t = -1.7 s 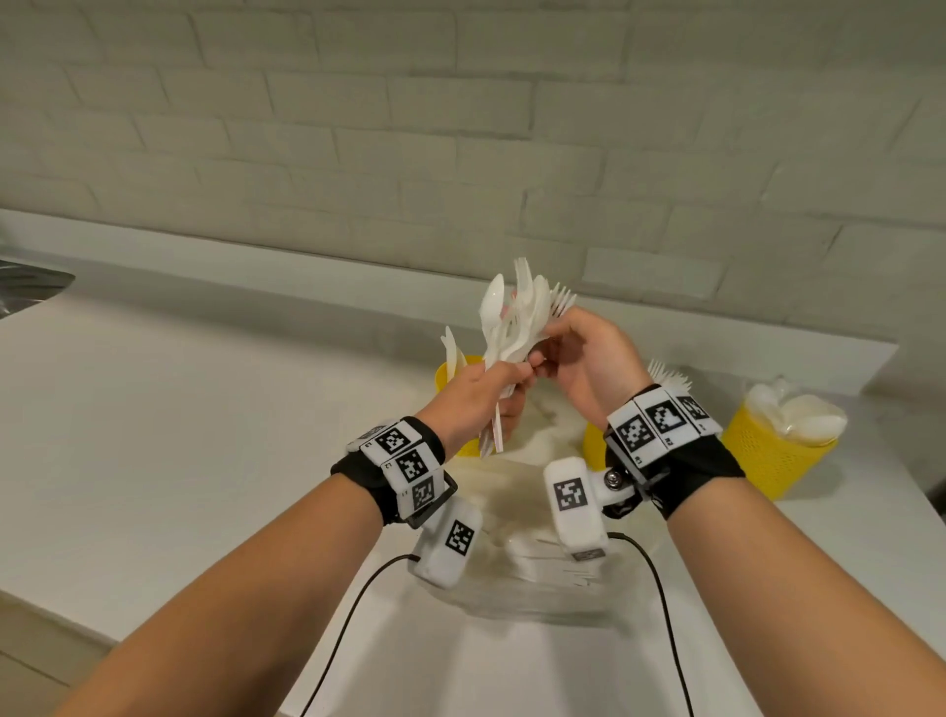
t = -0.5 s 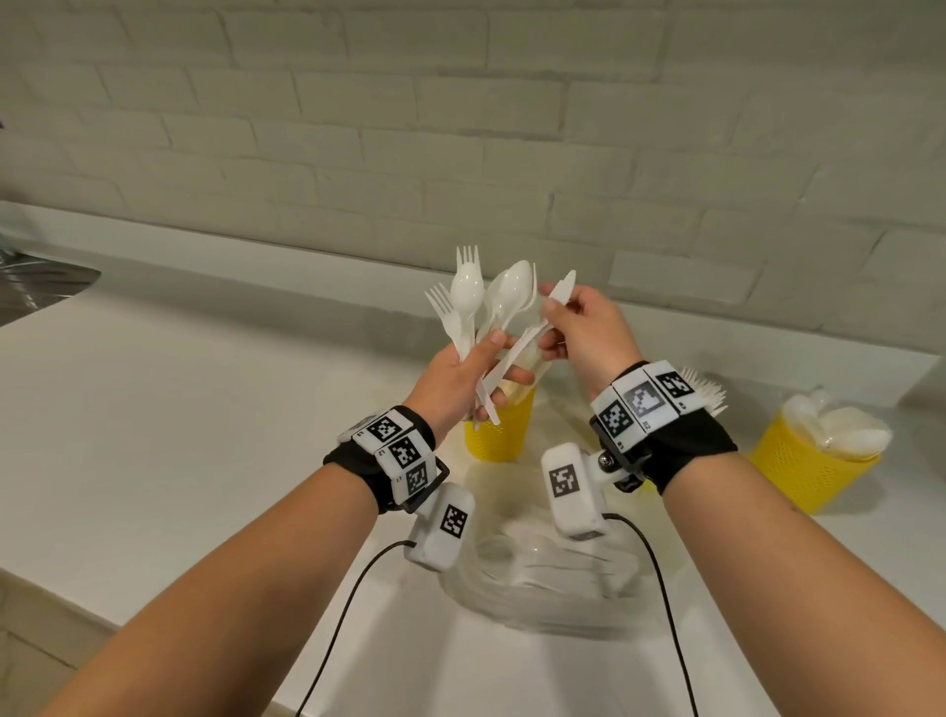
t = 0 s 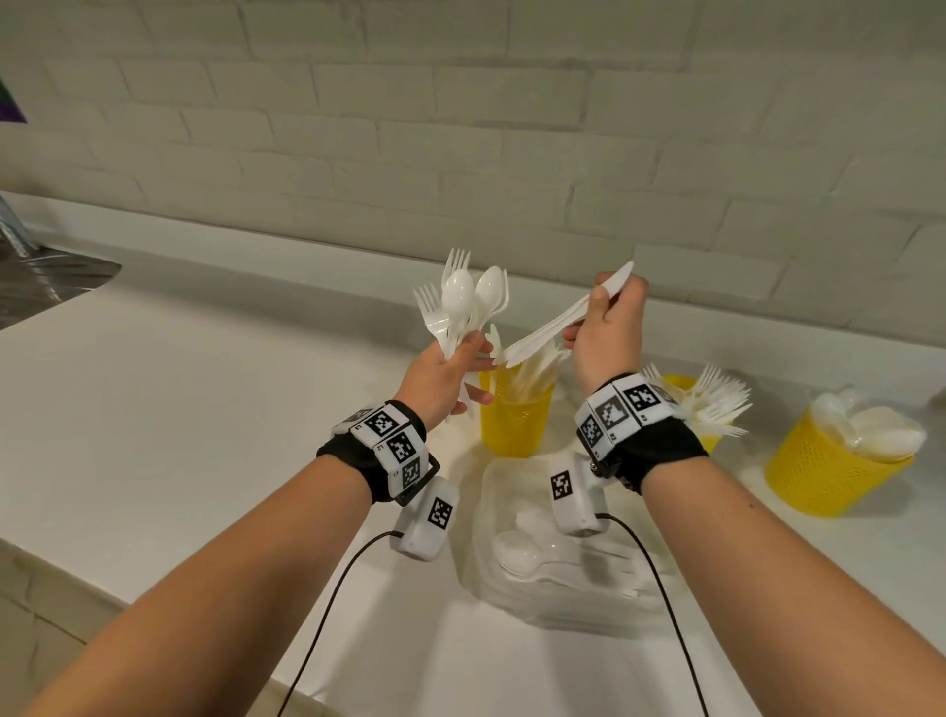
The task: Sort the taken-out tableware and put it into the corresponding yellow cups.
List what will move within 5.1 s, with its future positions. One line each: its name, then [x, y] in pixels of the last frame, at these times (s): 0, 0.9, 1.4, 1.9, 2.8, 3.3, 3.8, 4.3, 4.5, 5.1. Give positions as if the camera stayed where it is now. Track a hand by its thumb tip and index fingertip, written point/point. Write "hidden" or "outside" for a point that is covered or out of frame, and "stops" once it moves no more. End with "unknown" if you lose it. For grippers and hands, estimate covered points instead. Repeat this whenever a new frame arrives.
bunch of white plastic cutlery: [461, 315] [491, 311] [521, 312] [517, 317] [526, 303] [550, 319] [614, 314] [653, 320] stops
white plastic forks: [569, 315] [611, 276] [581, 311] [572, 304] [605, 289] [598, 301] [782, 281] [717, 362] [789, 305] hidden
left hand: [476, 327]/[490, 345] [505, 326]/[523, 354] [542, 341]/[542, 363] [541, 334]/[554, 349] [543, 333]/[529, 335] [573, 345]/[560, 337] [618, 332]/[601, 360] [655, 340]/[636, 368] [651, 339]/[632, 366] [648, 341]/[640, 368]
right hand: [607, 284]/[599, 275] [584, 248]/[586, 261] [534, 322]/[529, 317] [561, 304]/[561, 309] [563, 299]/[571, 278] [545, 313]/[558, 301] [752, 276]/[771, 269] [705, 377]/[713, 351] [764, 315]/[745, 322] [683, 362]/[702, 363]

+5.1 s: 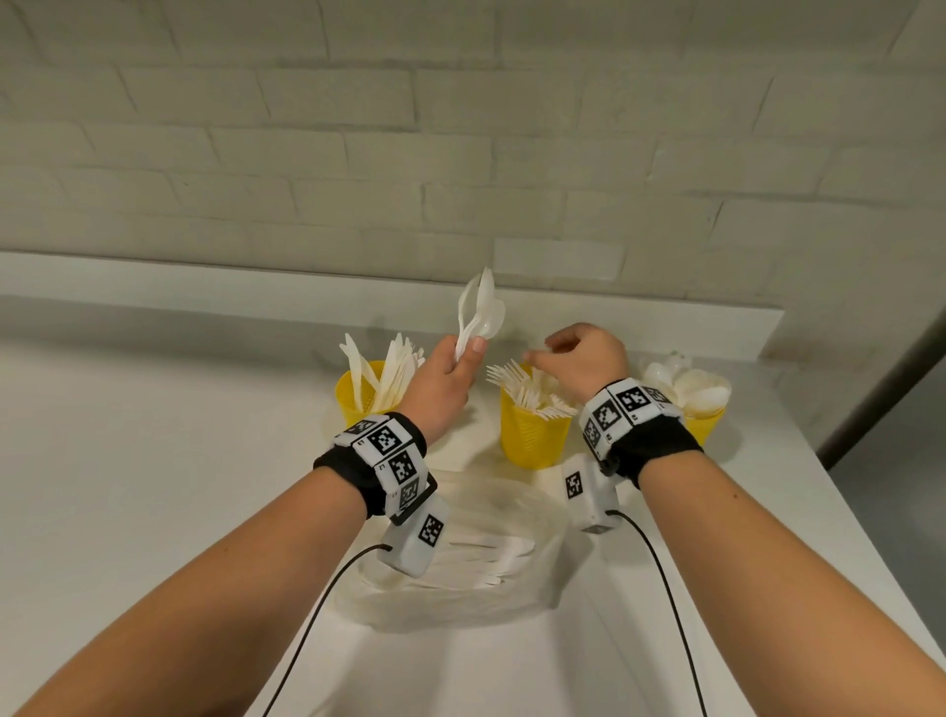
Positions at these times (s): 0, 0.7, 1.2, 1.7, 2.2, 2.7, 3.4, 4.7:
bunch of white plastic cutlery: [477, 315] [663, 335] [734, 370] hidden hidden hidden hidden hidden
thick bundle of white plastic cutlery: [476, 562] [476, 562] [476, 562] [476, 562] [476, 562] [476, 562] [432, 556] [509, 449]
clear plastic bag: [455, 553] [455, 553] [455, 553] [455, 553] [455, 553] [453, 565] [421, 582] [414, 566]
left hand: [480, 336]/[477, 363] [657, 405]/[640, 395] [691, 420]/[665, 403] [694, 419]/[667, 407] [544, 437]/[557, 437] [387, 562]/[390, 496] [378, 594]/[379, 512] [367, 514]/[389, 526]
right hand: [525, 351]/[545, 349] [643, 308]/[643, 348] [701, 375]/[707, 380] [707, 394]/[696, 352] [604, 429]/[578, 425] [520, 587]/[489, 509] [441, 609]/[439, 533] [451, 468]/[457, 467]

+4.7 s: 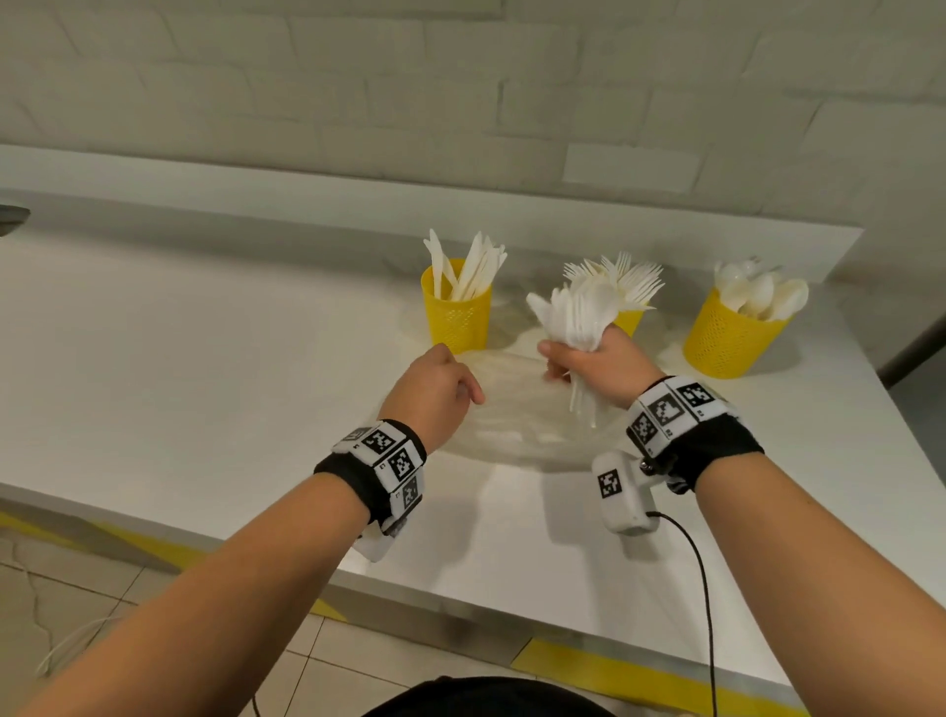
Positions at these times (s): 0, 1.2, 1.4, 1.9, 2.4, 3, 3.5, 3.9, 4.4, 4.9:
thick bundle of white plastic cutlery: [579, 343] [538, 331] [539, 318] [540, 312] [539, 308] [525, 296] [566, 263] [569, 267] [557, 266] [500, 393]
white plastic knives: hidden hidden hidden hidden hidden [483, 283] [446, 200] [445, 225] [456, 263] hidden
white plastic knife: hidden hidden hidden hidden hidden hidden [486, 365] [486, 365] [486, 365] [466, 306]
clear plastic bag: [514, 414] [497, 375] stops
left hand: [457, 385]/[475, 397] [514, 257]/[528, 255] [498, 251]/[505, 252] [508, 252]/[517, 240] [495, 244]/[510, 242] [465, 217]/[475, 222] [413, 116]/[423, 131] [441, 158]/[444, 183] [457, 248]/[453, 234] [443, 344]/[442, 340]
right hand: [538, 345]/[543, 345] [498, 333]/[489, 333] [496, 309]/[495, 309] [508, 271]/[487, 300] [505, 267]/[482, 288] [496, 263]/[473, 270] [537, 241]/[534, 251] [539, 246]/[539, 257] [522, 264]/[529, 274] [503, 417]/[518, 408]

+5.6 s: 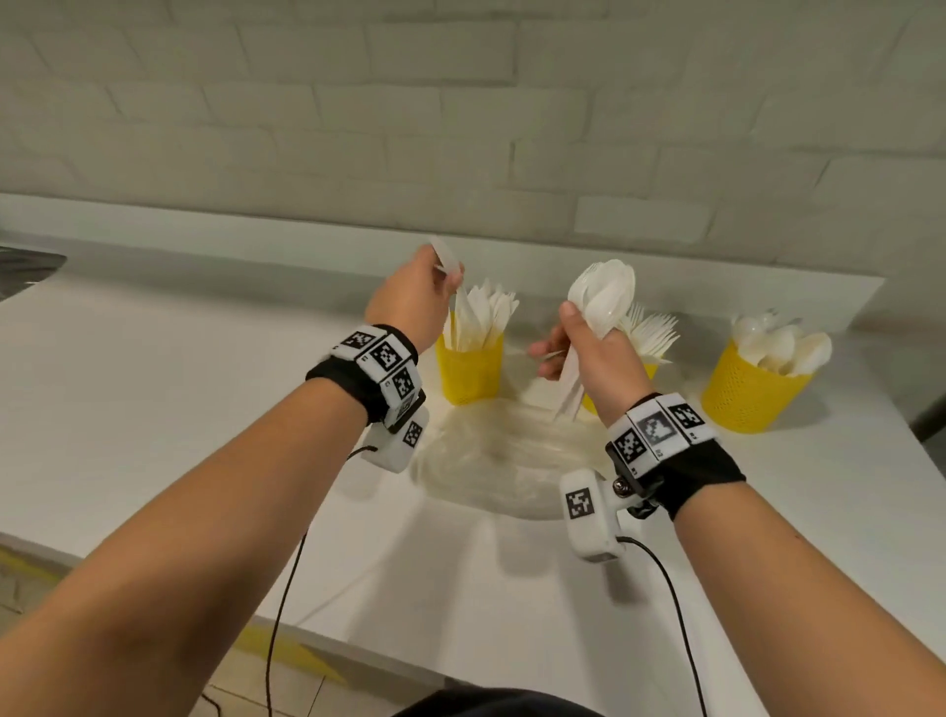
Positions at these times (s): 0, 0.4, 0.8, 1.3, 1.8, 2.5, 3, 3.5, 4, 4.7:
thick bundle of white plastic cutlery: [594, 322] [605, 311] [569, 318] [544, 305] [557, 288] [566, 292] [568, 286] [576, 286] [576, 286] [826, 298]
small bunch of white plastic forks: hidden hidden hidden [595, 296] [594, 289] [680, 281] [645, 311] [700, 256] hidden hidden
left hand: [453, 265]/[452, 267] [495, 311]/[486, 280] [568, 371]/[572, 353] [566, 321]/[561, 328] [554, 334]/[542, 307] [589, 308]/[581, 328] [584, 302]/[579, 321] [578, 307]/[588, 324] [578, 303]/[590, 321] [758, 379]/[747, 360]
right hand: [564, 304]/[550, 340] [580, 280]/[543, 281] [534, 302]/[502, 304] [576, 295]/[569, 303] [533, 287]/[557, 290] [673, 261]/[672, 260] [645, 323]/[638, 324] [685, 263]/[667, 272] [649, 304]/[640, 289] [808, 269]/[814, 292]

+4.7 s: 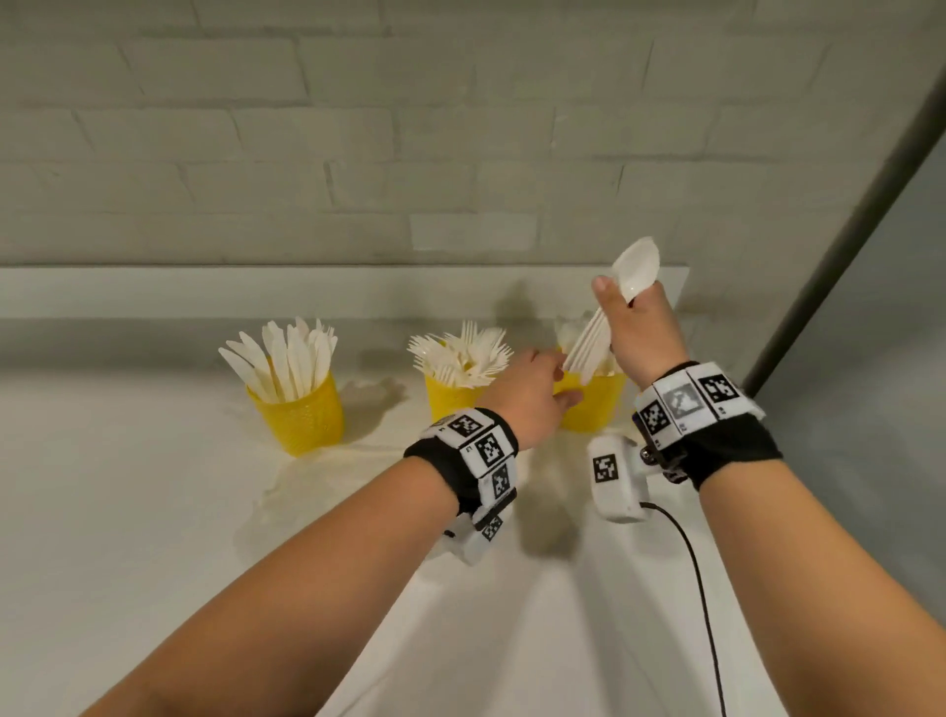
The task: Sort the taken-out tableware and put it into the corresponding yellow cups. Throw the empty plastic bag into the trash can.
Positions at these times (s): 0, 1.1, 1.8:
clear plastic bag: [325, 503] [325, 503] [351, 585]
left hand: [575, 387]/[567, 368] [539, 403]/[554, 395] [370, 549]/[357, 519]
right hand: [596, 277]/[605, 298] [583, 353]/[577, 356] [446, 540]/[452, 540]

